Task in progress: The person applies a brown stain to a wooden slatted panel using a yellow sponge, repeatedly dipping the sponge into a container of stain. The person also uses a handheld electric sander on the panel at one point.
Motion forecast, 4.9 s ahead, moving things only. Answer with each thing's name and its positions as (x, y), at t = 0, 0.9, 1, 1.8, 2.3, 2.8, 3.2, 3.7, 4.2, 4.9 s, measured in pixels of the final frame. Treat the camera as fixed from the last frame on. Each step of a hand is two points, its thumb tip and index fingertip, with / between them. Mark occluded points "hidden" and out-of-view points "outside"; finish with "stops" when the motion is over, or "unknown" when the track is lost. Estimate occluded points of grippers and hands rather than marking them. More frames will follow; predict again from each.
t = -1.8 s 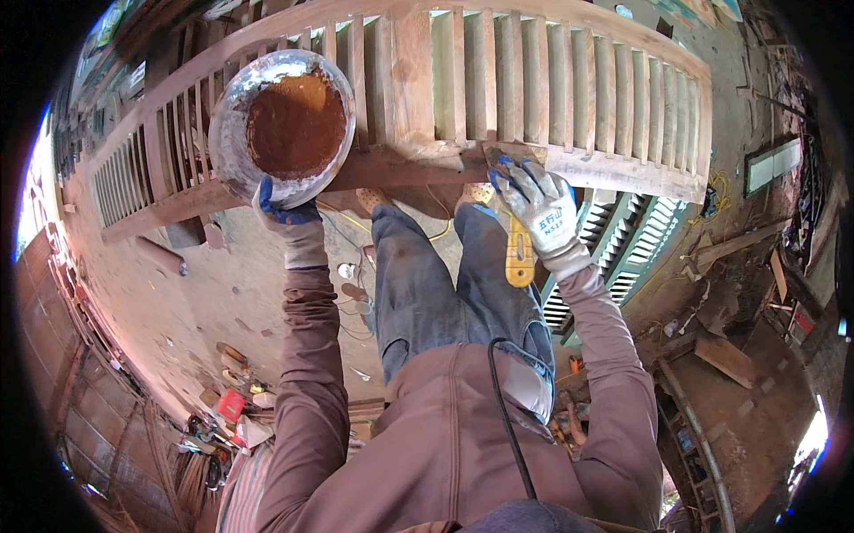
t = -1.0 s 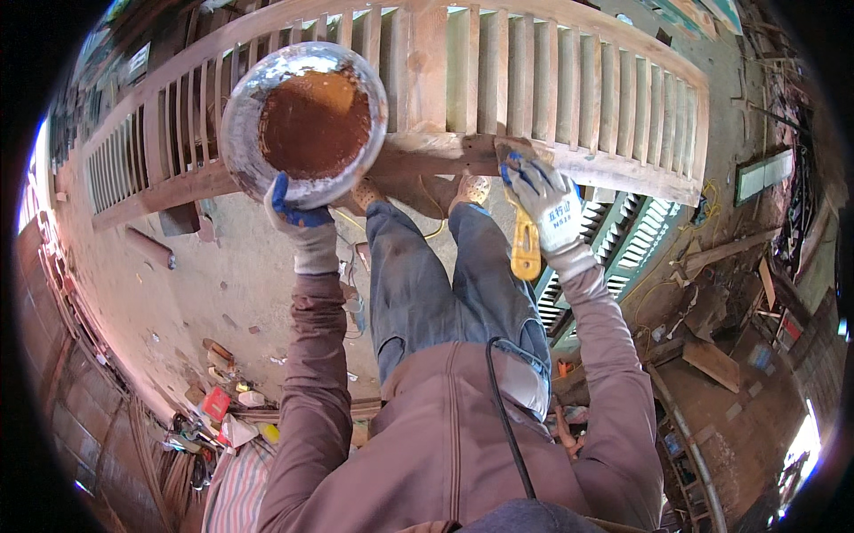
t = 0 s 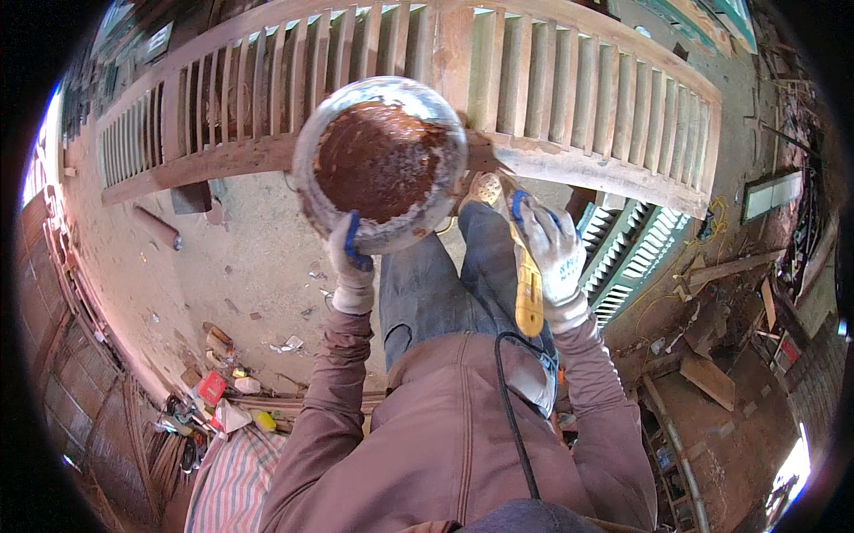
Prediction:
metal bowl of brown filler: (379, 164) (446, 171) (430, 167) (429, 153) (431, 151) (421, 147) (424, 144) (435, 141) (433, 138) (452, 134)
yellow-handled putty knife: (520, 245) (610, 242) (608, 231) (596, 221) (590, 228) (583, 216) (633, 239) (616, 244) (646, 249) (642, 233)
left hand: (362, 238)/(346, 220) (427, 237)/(400, 213) (411, 234)/(383, 211) (404, 221)/(378, 198) (411, 218)/(385, 199) (396, 215)/(376, 198) (399, 220)/(376, 195) (412, 210)/(381, 187) (402, 208)/(381, 186) (418, 217)/(396, 184)
right hand: (515, 230)/(520, 204) (605, 230)/(618, 208) (601, 217)/(612, 198) (592, 209)/(591, 187) (588, 214)/(582, 191) (580, 202)/(576, 182) (629, 224)/(634, 207) (615, 232)/(611, 211) (645, 237)/(651, 215) (643, 219)/(651, 202)

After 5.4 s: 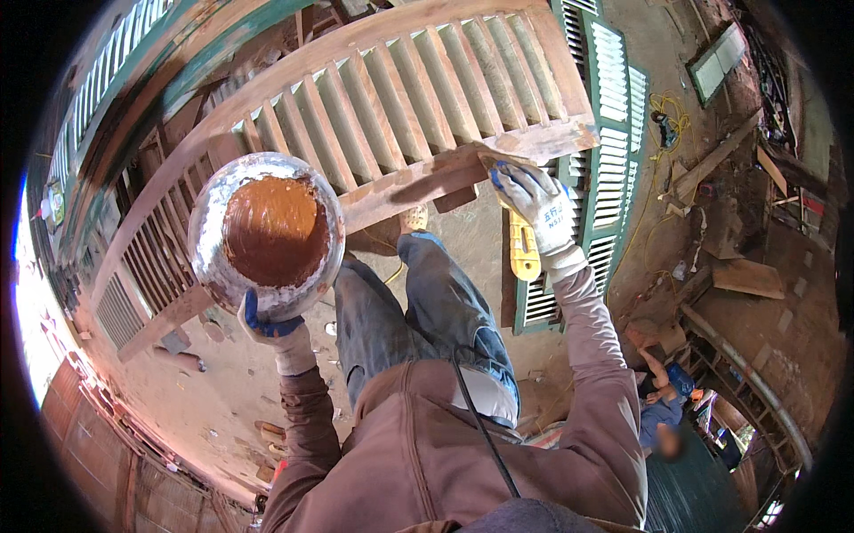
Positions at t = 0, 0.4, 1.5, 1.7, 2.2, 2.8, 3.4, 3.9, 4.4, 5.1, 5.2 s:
metal bowl of brown filler: (268, 236) (267, 236) (276, 235) (282, 233) (298, 238) (299, 248) (231, 335) (186, 352) (164, 348) (158, 340) (157, 340)
yellow-handled putty knife: (515, 212) (504, 208) (560, 186) (524, 185) (496, 175) (301, 281) (220, 330) (225, 295) (223, 299) (249, 302) (248, 303)
left hand: (261, 311)/(249, 291) (258, 309)/(246, 288) (275, 312)/(255, 292) (276, 305)/(261, 288) (301, 303)/(280, 290) (313, 313)/(301, 300) (248, 366)/(237, 359) (200, 386)/(196, 381) (173, 386)/(167, 380) (158, 381)/(152, 372) (158, 380)/(151, 372)
right hand: (505, 197)/(496, 172) (493, 203)/(484, 179) (560, 181)/(564, 155) (533, 175)/(532, 152) (503, 171)/(502, 143) (298, 277)/(282, 257) (218, 340)/(216, 330) (221, 286)/(206, 277) (220, 291)/(207, 280) (247, 293)/(232, 283) (247, 293)/(231, 283)

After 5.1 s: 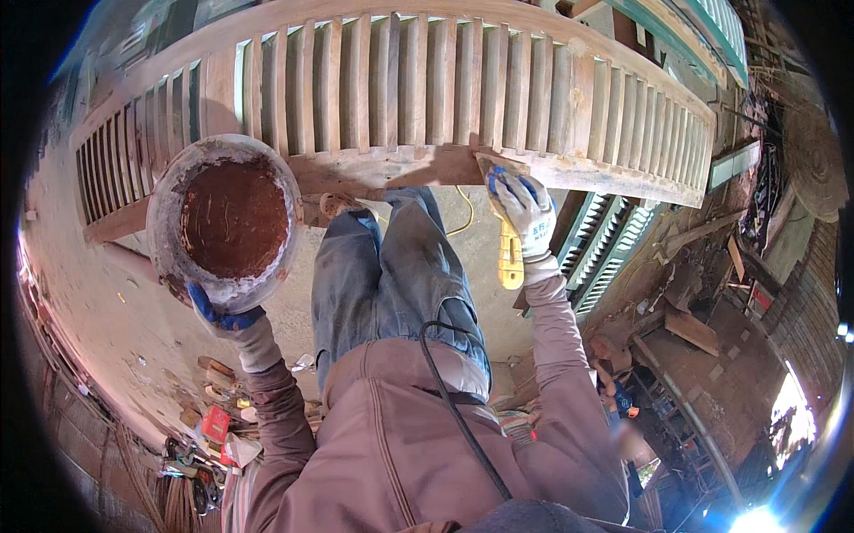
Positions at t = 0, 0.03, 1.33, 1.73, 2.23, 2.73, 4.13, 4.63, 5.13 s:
metal bowl of brown filler: (227, 223) (226, 221) (230, 202) (227, 200) (235, 183) (234, 181) (243, 261) (204, 276) (207, 268)
yellow-handled putty knife: (506, 220) (503, 221) (502, 223) (519, 233) (533, 219) (540, 227) (346, 288) (367, 227) (369, 242)
left hand: (210, 299)/(191, 280) (209, 297)/(190, 278) (213, 281)/(184, 264) (204, 279)/(180, 259) (208, 263)/(179, 245) (205, 264)/(181, 241) (246, 321)/(224, 306) (211, 342)/(190, 322) (207, 333)/(189, 317)
right hand: (492, 206)/(488, 187) (491, 207)/(487, 188) (500, 206)/(493, 186) (512, 211)/(513, 191) (522, 205)/(522, 185) (540, 213)/(534, 194) (328, 260)/(311, 238) (360, 208)/(349, 190) (361, 219)/(346, 200)

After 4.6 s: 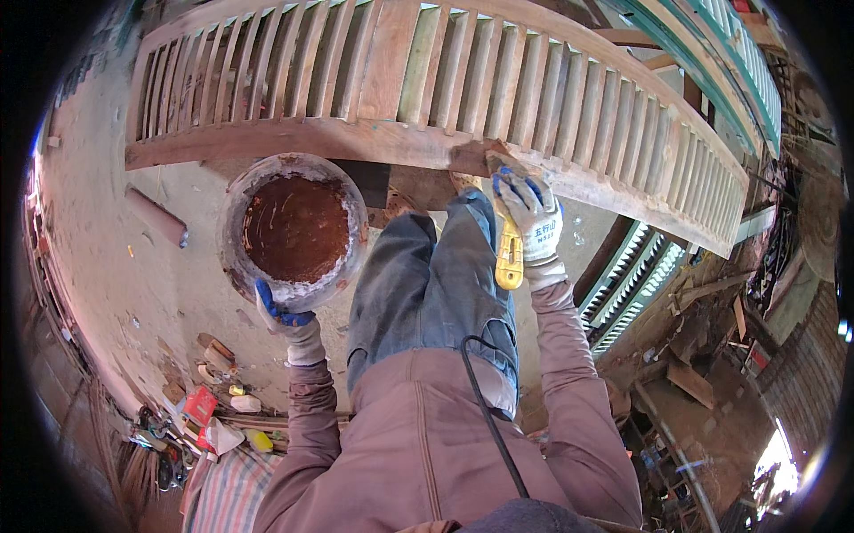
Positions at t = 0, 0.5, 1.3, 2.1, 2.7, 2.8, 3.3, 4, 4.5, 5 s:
metal bowl of brown filler: (294, 232) (298, 224) (294, 221) (290, 231) (291, 228) (292, 228) (286, 233) (282, 231) (273, 207) (258, 113)
yellow-handled putty knife: (508, 219) (509, 232) (558, 221) (471, 217) (449, 199) (446, 209) (412, 200) (414, 180) (399, 197) (460, 72)
left hand: (284, 308)/(255, 281) (281, 297)/(255, 275) (280, 294)/(251, 274) (279, 304)/(254, 279) (284, 293)/(256, 281) (287, 292)/(257, 283) (288, 292)/(257, 288) (282, 293)/(253, 285) (262, 270)/(240, 260) (239, 168)/(237, 152)
right hand: (502, 200)/(503, 180) (502, 211)/(499, 188) (552, 206)/(555, 188) (468, 196)/(459, 173) (449, 187)/(438, 162) (440, 192)/(428, 167) (407, 183)/(395, 163) (419, 166)/(416, 138) (403, 185)/(401, 154) (460, 59)/(450, 37)

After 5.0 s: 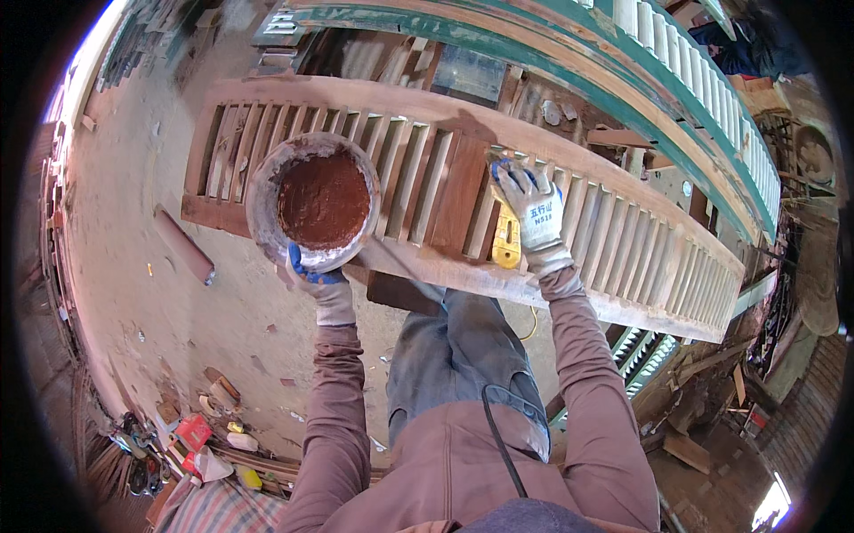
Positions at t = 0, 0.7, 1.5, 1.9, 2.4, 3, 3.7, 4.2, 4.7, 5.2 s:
metal bowl of brown filler: (316, 204) (312, 214) (312, 212) (301, 211) (291, 215) (280, 219) (279, 216) (276, 216) (281, 213) (289, 211)
yellow-handled putty knife: (506, 207) (497, 191) (496, 188) (474, 188) (581, 232) (580, 230) (576, 236) (580, 198) (590, 199) (602, 198)
left hand: (295, 255)/(291, 236) (300, 270)/(287, 257) (297, 271)/(287, 256) (286, 262)/(276, 249) (281, 264)/(263, 255) (273, 262)/(256, 255) (274, 258)/(254, 249) (278, 253)/(255, 245) (278, 249)/(264, 236) (272, 248)/(276, 228)
right hand: (507, 193)/(501, 171) (498, 179)/(486, 158) (494, 178)/(482, 157) (471, 177)/(469, 159) (572, 214)/(580, 199) (571, 213)/(574, 197) (572, 217)/(577, 203) (579, 187)/(586, 171) (591, 188)/(605, 178) (606, 189)/(619, 178)

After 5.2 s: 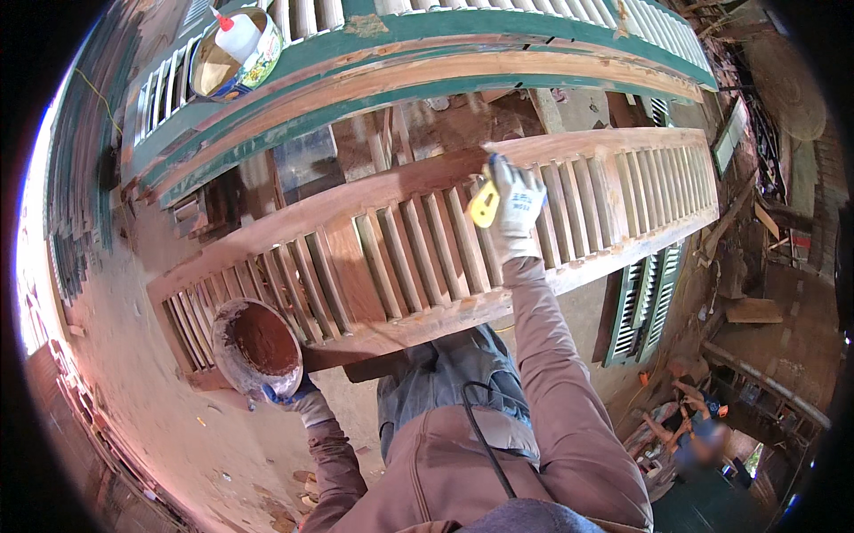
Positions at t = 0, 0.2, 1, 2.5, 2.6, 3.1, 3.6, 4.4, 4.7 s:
metal bowl of brown filler: (259, 348) (261, 346) (276, 325) (474, 263) (490, 255) (413, 272) (381, 299) (362, 313) (365, 312)
yellow-handled putty knife: (488, 187) (475, 181) (502, 167) (506, 285) (502, 293) (607, 218) (590, 208) (600, 203) (589, 213)
left hand: (263, 384)/(259, 364) (265, 384)/(263, 363) (290, 373)/(274, 359) (449, 310)/(423, 289) (473, 305)/(433, 270) (395, 334)/(378, 319) (376, 357)/(356, 343) (348, 361)/(346, 345) (354, 360)/(351, 344)
right hand: (488, 176)/(495, 156) (475, 172)/(486, 153) (499, 165)/(509, 147) (508, 281)/(509, 249) (504, 290)/(506, 251) (603, 204)/(605, 186) (580, 192)/(580, 174) (589, 187)/(590, 172) (580, 196)/(583, 179)

